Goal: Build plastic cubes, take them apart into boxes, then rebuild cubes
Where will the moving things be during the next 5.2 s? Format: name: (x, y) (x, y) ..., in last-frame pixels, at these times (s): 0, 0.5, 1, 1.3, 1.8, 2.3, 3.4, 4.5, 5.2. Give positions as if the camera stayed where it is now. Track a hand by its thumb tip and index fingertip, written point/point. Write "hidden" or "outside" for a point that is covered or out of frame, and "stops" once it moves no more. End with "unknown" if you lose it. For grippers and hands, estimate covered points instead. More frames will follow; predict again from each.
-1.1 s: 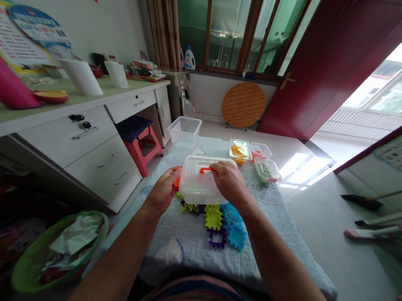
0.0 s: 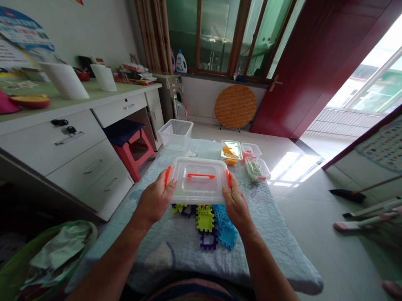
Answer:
translucent box with orange latches: (199, 185) (201, 184) (210, 159) (212, 137) (205, 134) (200, 135) stops
translucent lid with orange handle: (200, 178) (202, 177) (210, 151) (212, 130) (205, 128) (201, 129) stops
clear plastic tub: (231, 155) (231, 155) (231, 155) (231, 155) (231, 155) (231, 155) hidden (211, 187) (210, 187)
clear plastic lid: (231, 150) (231, 150) (231, 150) (231, 150) (231, 150) (231, 150) hidden (209, 184) (209, 183)
bunch of yellow plastic tiles: (229, 155) (229, 155) (229, 155) (229, 155) (229, 155) (229, 155) hidden (210, 188) (208, 188)
left hand: (175, 178)/(172, 169) (178, 176)/(174, 167) (185, 160)/(186, 158) (203, 139)/(201, 143) (207, 134)/(205, 139) (205, 136)/(202, 140) unknown
right hand: (225, 186)/(228, 172) (227, 183)/(228, 169) (247, 168)/(242, 163) (242, 178)/(241, 177) (239, 181)/(237, 180) (238, 182)/(236, 180) (237, 183)/(236, 181) (233, 182)/(229, 182) (230, 185)/(229, 180)

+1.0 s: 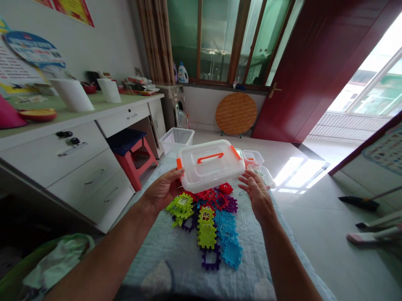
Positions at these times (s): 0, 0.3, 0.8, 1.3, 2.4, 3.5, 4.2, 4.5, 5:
translucent box with orange latches: (210, 170) (213, 146) (205, 142) (201, 144) stops
translucent lid with orange handle: (210, 161) (213, 139) (206, 136) (202, 138) stops
clear plastic tub: (239, 156) (239, 156) (239, 156) (239, 156) hidden (215, 201) (212, 200) (208, 202) (207, 204)
clear plastic lid: (233, 157) (233, 157) (233, 157) (233, 157) hidden (211, 196) (210, 195) (209, 197) (209, 198)
bunch of yellow plastic tiles: (232, 163) (232, 163) (232, 163) (232, 163) hidden (211, 201) (209, 201) (204, 206) (203, 206)
left hand: (186, 170)/(187, 168) (204, 148)/(202, 152) (208, 143)/(206, 147) (206, 144)/(203, 148) unknown
right hand: (250, 178)/(244, 172) (245, 188)/(244, 187) (242, 191)/(240, 189) (241, 192)/(239, 190) (240, 193)/(239, 190) (236, 193)/(231, 192) (232, 196)/(231, 191) (228, 198)/(227, 195) (229, 197)/(228, 204)

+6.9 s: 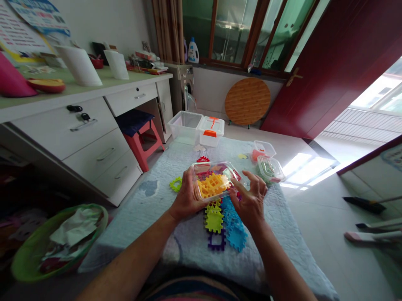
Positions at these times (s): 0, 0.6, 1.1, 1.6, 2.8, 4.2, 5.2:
clear plastic tub: (215, 183) (218, 182) (220, 182) (221, 181) (222, 176) stops
clear plastic lid: (217, 179) (219, 178) (220, 178) (221, 177) (222, 171) stops
bunch of yellow plastic tiles: (213, 185) (212, 183) (218, 184) (220, 182) (221, 176) (213, 174) (210, 175)
right hand: (233, 187)/(230, 181) (215, 197)/(209, 197) (244, 178)/(245, 177) (240, 182)/(240, 178) (240, 185)/(245, 177) (205, 182)/(206, 176) (200, 183)/(200, 187)

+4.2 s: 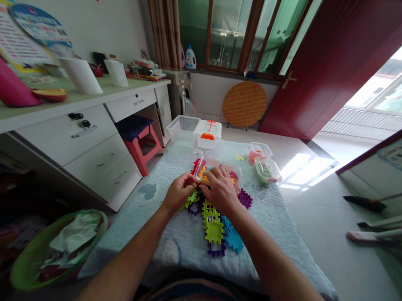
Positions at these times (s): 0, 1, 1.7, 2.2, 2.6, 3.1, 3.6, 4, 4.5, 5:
clear plastic tub: (217, 176) (217, 177) (218, 178) (215, 177) (216, 178) (216, 179) (213, 176) (210, 173) (194, 172) (191, 167)
clear plastic lid: (217, 171) (218, 173) (219, 174) (218, 171) (222, 173) (222, 174) (231, 156) (252, 158) (230, 181) (231, 182)
bunch of yellow plastic tiles: (210, 176) (207, 177) (207, 177) (205, 177) (204, 178) (203, 181) (206, 178) (208, 175) (198, 174) (212, 185)
left hand: (194, 187)/(196, 183) (209, 188)/(197, 158) (210, 190)/(197, 158) (209, 190)/(198, 157) stops
right hand: (203, 184)/(204, 178) (197, 185)/(197, 189) (199, 184)/(198, 189) (204, 183)/(203, 190) (205, 182)/(203, 188) (206, 175)/(205, 182) (222, 152)/(221, 158) (249, 160)/(247, 163) (238, 190)/(234, 192) (231, 194)/(229, 197)

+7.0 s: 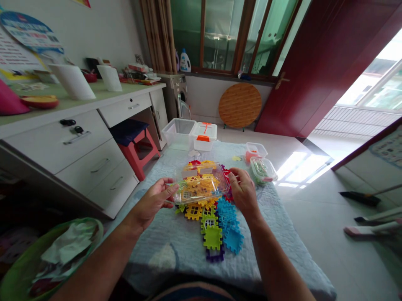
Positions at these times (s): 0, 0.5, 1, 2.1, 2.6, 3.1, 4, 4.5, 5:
clear plastic tub: (200, 186) (204, 181) (227, 169) (228, 143) stops
clear plastic lid: (201, 181) (204, 176) (227, 165) (229, 139) stops
pile of green, blue, purple and red tiles: (217, 218) (217, 218) (217, 218) (217, 218) (217, 218) (217, 218) (217, 218) (219, 218) (223, 206)
left hand: (180, 185)/(176, 183) (185, 181)/(179, 181) (205, 166)/(205, 167) (226, 144)/(226, 146) unknown
right hand: (229, 174)/(226, 174) (228, 175)/(225, 174) (257, 167)/(250, 168) (243, 181)/(241, 181) (242, 181)/(240, 181) (241, 182)/(240, 181) (234, 188)/(231, 186) (236, 187)/(233, 185) (239, 185)/(236, 184)

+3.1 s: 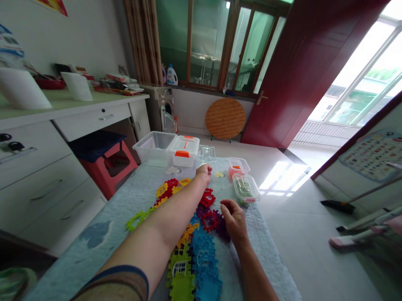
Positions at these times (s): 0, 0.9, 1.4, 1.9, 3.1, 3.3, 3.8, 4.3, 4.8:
bunch of yellow plastic tiles: (174, 192) (174, 227) (171, 222) (173, 219) (164, 236) stops
pile of green, blue, purple and red tiles: (195, 246) (195, 246) (196, 252) (201, 236) (197, 243) stops
small lidded box with white handle and green pieces: (246, 189) (246, 189) (246, 189) (246, 189) (246, 190) (245, 189) (245, 190) (232, 192) (209, 205)
left hand: (210, 160)/(209, 162) (189, 213)/(193, 194) outside/(207, 278) (219, 261)/(222, 231) (144, 200)/(146, 198) (145, 200)/(147, 198) (146, 201)/(147, 199) (144, 200)/(145, 195) (192, 191)/(191, 194)
right hand: (221, 205)/(220, 204) (213, 214)/(210, 211) (215, 212)/(213, 209) (219, 209)/(217, 207) (252, 195)/(261, 195) (251, 194)/(258, 197) (250, 194)/(256, 197) (245, 199)/(248, 195) (227, 207)/(226, 197)

